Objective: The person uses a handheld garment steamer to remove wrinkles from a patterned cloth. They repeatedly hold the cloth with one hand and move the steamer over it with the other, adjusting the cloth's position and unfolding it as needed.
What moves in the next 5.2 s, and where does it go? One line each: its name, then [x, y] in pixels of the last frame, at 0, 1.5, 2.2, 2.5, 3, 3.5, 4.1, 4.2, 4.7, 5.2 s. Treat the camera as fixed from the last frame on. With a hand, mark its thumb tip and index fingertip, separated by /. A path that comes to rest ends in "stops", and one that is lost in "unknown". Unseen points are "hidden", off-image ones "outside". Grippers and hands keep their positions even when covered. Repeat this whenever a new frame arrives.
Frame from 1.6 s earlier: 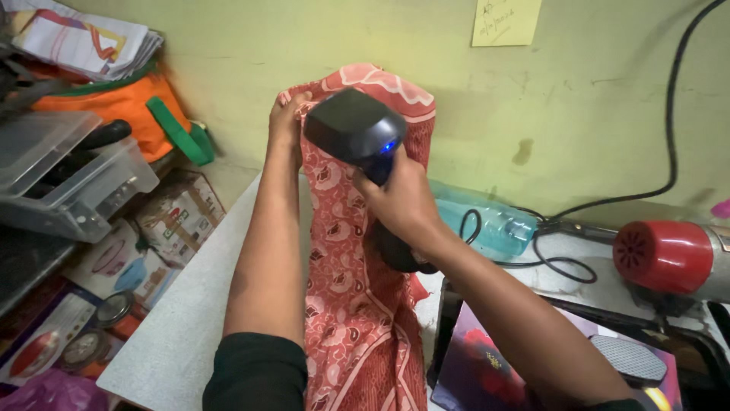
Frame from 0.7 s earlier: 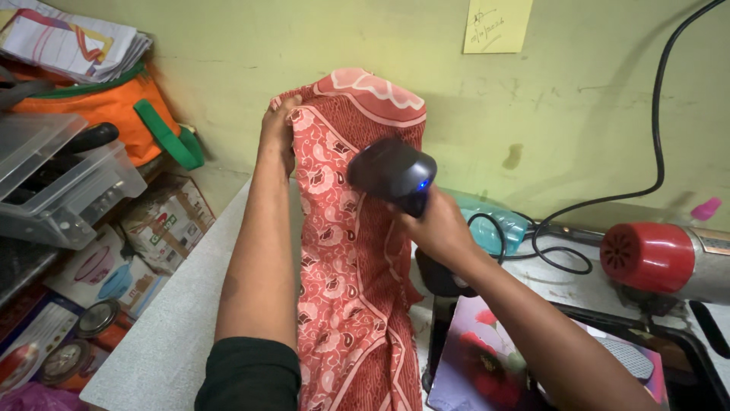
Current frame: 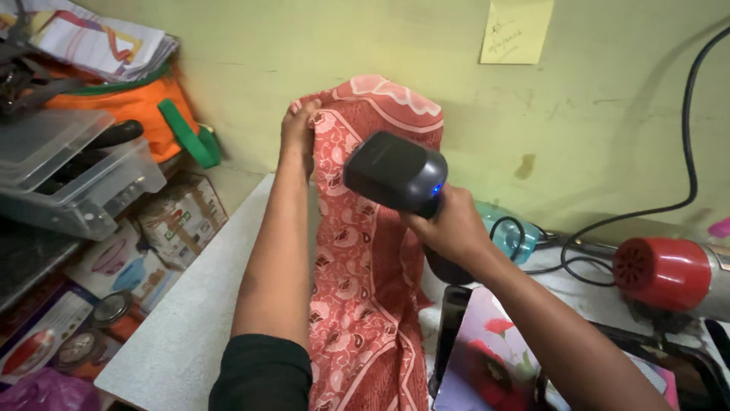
black handheld garment steamer: [416, 205] [508, 183] [510, 190] [465, 176] [433, 192] [442, 218] [439, 231] [446, 232] [403, 259] [406, 226]
red patterned cloth: [365, 257] [380, 246] [376, 239] [354, 242] [351, 245] [351, 250] [319, 271] [322, 273] [332, 277] [333, 272]
red and white INALSA box: hidden [347, 178] [327, 175] hidden hidden hidden [257, 148] [256, 155] [240, 152] [233, 155]
left hand: [315, 103]/[312, 99] [390, 223]/[333, 151] [374, 213]/[323, 156] [336, 197]/[307, 162] [329, 195]/[304, 163] [329, 189]/[302, 156] [305, 192]/[248, 142] [303, 188]/[249, 145] [294, 186]/[259, 170] [284, 199]/[260, 174]
right hand: [405, 212]/[418, 193] [514, 180]/[505, 169] [510, 189]/[502, 176] [448, 175]/[458, 170] [415, 188]/[435, 165] [433, 216]/[443, 190] [429, 233]/[442, 216] [434, 235]/[447, 216] [397, 267]/[402, 244] [399, 235]/[408, 210]

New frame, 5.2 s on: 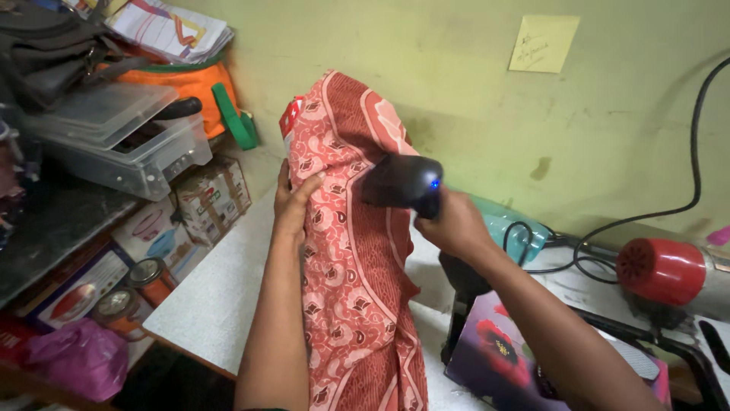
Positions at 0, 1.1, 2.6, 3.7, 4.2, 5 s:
black handheld garment steamer: [428, 212] [417, 209] [537, 241] [560, 255] [541, 257] [527, 256]
red patterned cloth: [356, 251] [359, 249] [385, 288] [364, 320] [356, 328] [370, 327]
red and white INALSA box: [291, 128] [291, 140] [422, 186] stops
left hand: [318, 180]/[296, 157] [316, 167]/[289, 163] [382, 185]/[358, 147] [457, 304]/[450, 300] [431, 292]/[425, 265] [371, 283]/[389, 269]
right hand: [422, 219]/[431, 197] [408, 212]/[416, 186] [519, 244]/[527, 236] [534, 242]/[541, 247] [511, 245]/[522, 248] [500, 246]/[508, 252]

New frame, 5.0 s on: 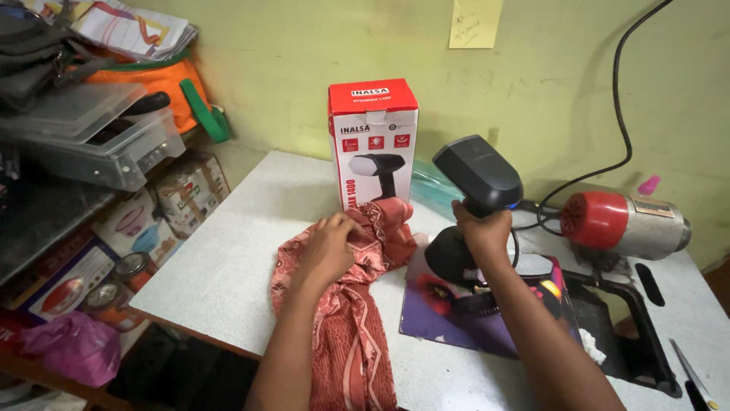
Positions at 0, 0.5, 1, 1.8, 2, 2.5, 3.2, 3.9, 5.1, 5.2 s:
red patterned cloth: [346, 285] [340, 294] [348, 297] [354, 298] [352, 295] [338, 306] [341, 304] [348, 298] [368, 304] [369, 306]
left hand: [344, 247]/[359, 233] [308, 257]/[314, 232] [359, 214]/[356, 210] [385, 204]/[374, 200] [382, 197]/[368, 195] [311, 243]/[328, 244] [370, 267]/[363, 243] [298, 228]/[315, 228] [325, 241]/[342, 224] [325, 243]/[340, 225]
right hand: [455, 204]/[463, 209] [451, 204]/[462, 214] [452, 205]/[464, 209] [456, 221]/[499, 215] [384, 268]/[418, 233] [363, 319]/[360, 274] [360, 341]/[359, 286] [390, 227]/[385, 227] [312, 287]/[320, 222] [315, 283]/[320, 223]

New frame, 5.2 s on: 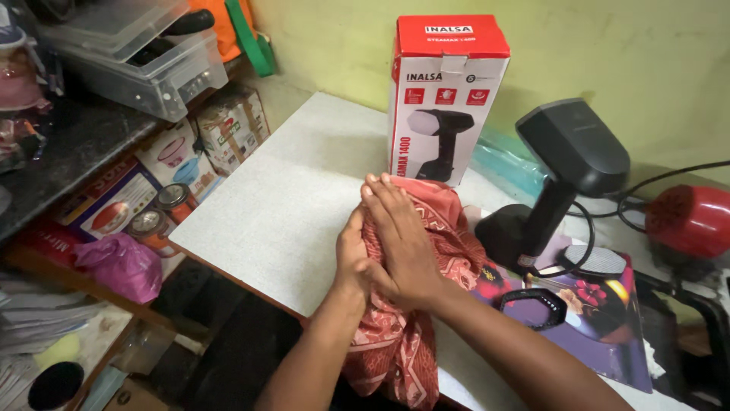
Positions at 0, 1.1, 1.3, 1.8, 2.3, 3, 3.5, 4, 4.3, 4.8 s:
black handheld garment steamer: [553, 191] [553, 191] [553, 191] [550, 196] [558, 194] [556, 196] [558, 197] [563, 196] [559, 210] [559, 210]
red patterned cloth: [408, 288] [314, 249] [270, 223] [350, 238] [351, 237] [352, 239] [351, 236] [353, 237] [365, 259] [351, 238]
left hand: [364, 208]/[383, 190] [208, 161]/[212, 149] [277, 143]/[273, 118] [453, 258]/[466, 222] [447, 258]/[462, 230] [447, 260]/[461, 233] [445, 257]/[461, 233] [444, 262]/[465, 215] [405, 266]/[399, 196] [385, 251]/[352, 214]
right hand: [355, 258]/[367, 188] [468, 238]/[477, 250] [548, 229]/[585, 224] [529, 202]/[538, 189] [520, 192]/[540, 184] [517, 196]/[538, 184] [515, 195]/[534, 185] [521, 195]/[569, 175] [475, 252]/[501, 244] [332, 189]/[324, 169]

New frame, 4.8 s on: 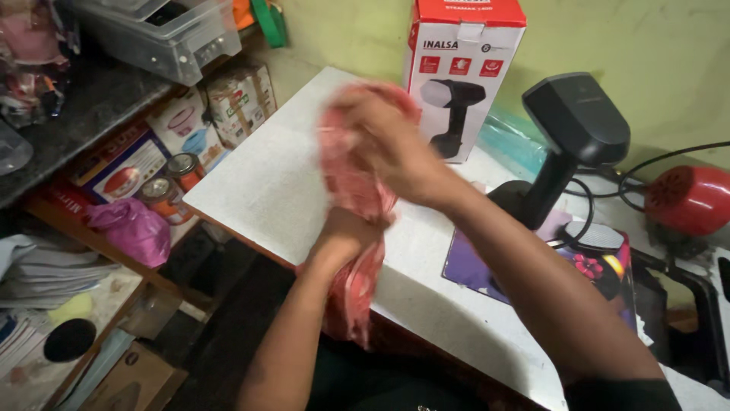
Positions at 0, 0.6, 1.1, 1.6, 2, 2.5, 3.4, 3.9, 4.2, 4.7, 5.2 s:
red patterned cloth: [359, 200] [325, 221] [355, 202] [197, 154] [312, 224] [354, 249] [360, 249] [331, 240] [328, 201] [350, 256] [355, 242]
left hand: [390, 219]/[359, 184] [308, 152]/[332, 152] [212, 144]/[236, 136] [198, 77]/[171, 56] [207, 134]/[185, 107] [275, 193]/[275, 160] [272, 206]/[265, 203] [171, 171]/[159, 172] [148, 75]/[143, 68] [403, 203]/[392, 170] [218, 219]/[197, 221]
right hand: [348, 144]/[342, 125] [346, 188]/[337, 187] [470, 108]/[427, 114] [326, 181]/[309, 152] [441, 138]/[427, 134] [478, 209]/[468, 146] [489, 215]/[484, 150] [473, 189]/[473, 170] [514, 127]/[505, 130] [466, 166]/[475, 163] [506, 112]/[523, 113]

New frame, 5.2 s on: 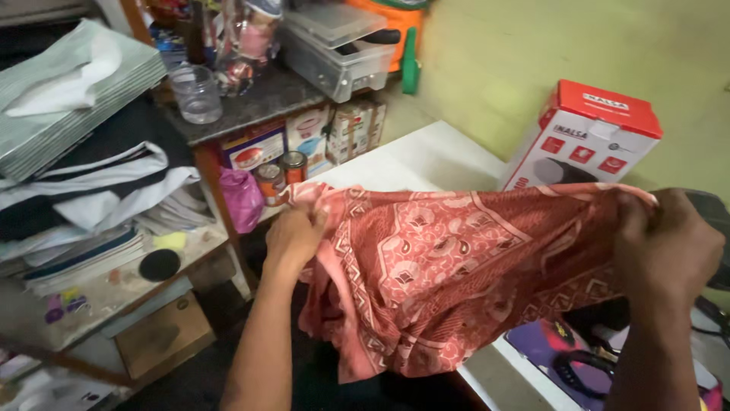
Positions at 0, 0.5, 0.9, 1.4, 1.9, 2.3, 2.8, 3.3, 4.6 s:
red patterned cloth: [439, 268] [414, 259] [390, 237] [372, 248] [382, 260] [400, 265] [436, 273] [298, 236] [253, 279]
left hand: [327, 208]/[309, 204] [248, 185]/[233, 165] [230, 167]/[220, 171] [268, 179]/[265, 167] [439, 225]/[443, 180] [408, 194]/[407, 192] [427, 195]/[427, 172] [174, 155]/[145, 123] [56, 232]/[67, 251]
right hand: [628, 200]/[645, 206] [601, 201]/[615, 206] [560, 161]/[558, 162] [470, 153]/[485, 140] [444, 256]/[441, 204] [511, 309]/[465, 290] [616, 280]/[602, 256] [400, 262]/[393, 244] [372, 166]/[364, 159]

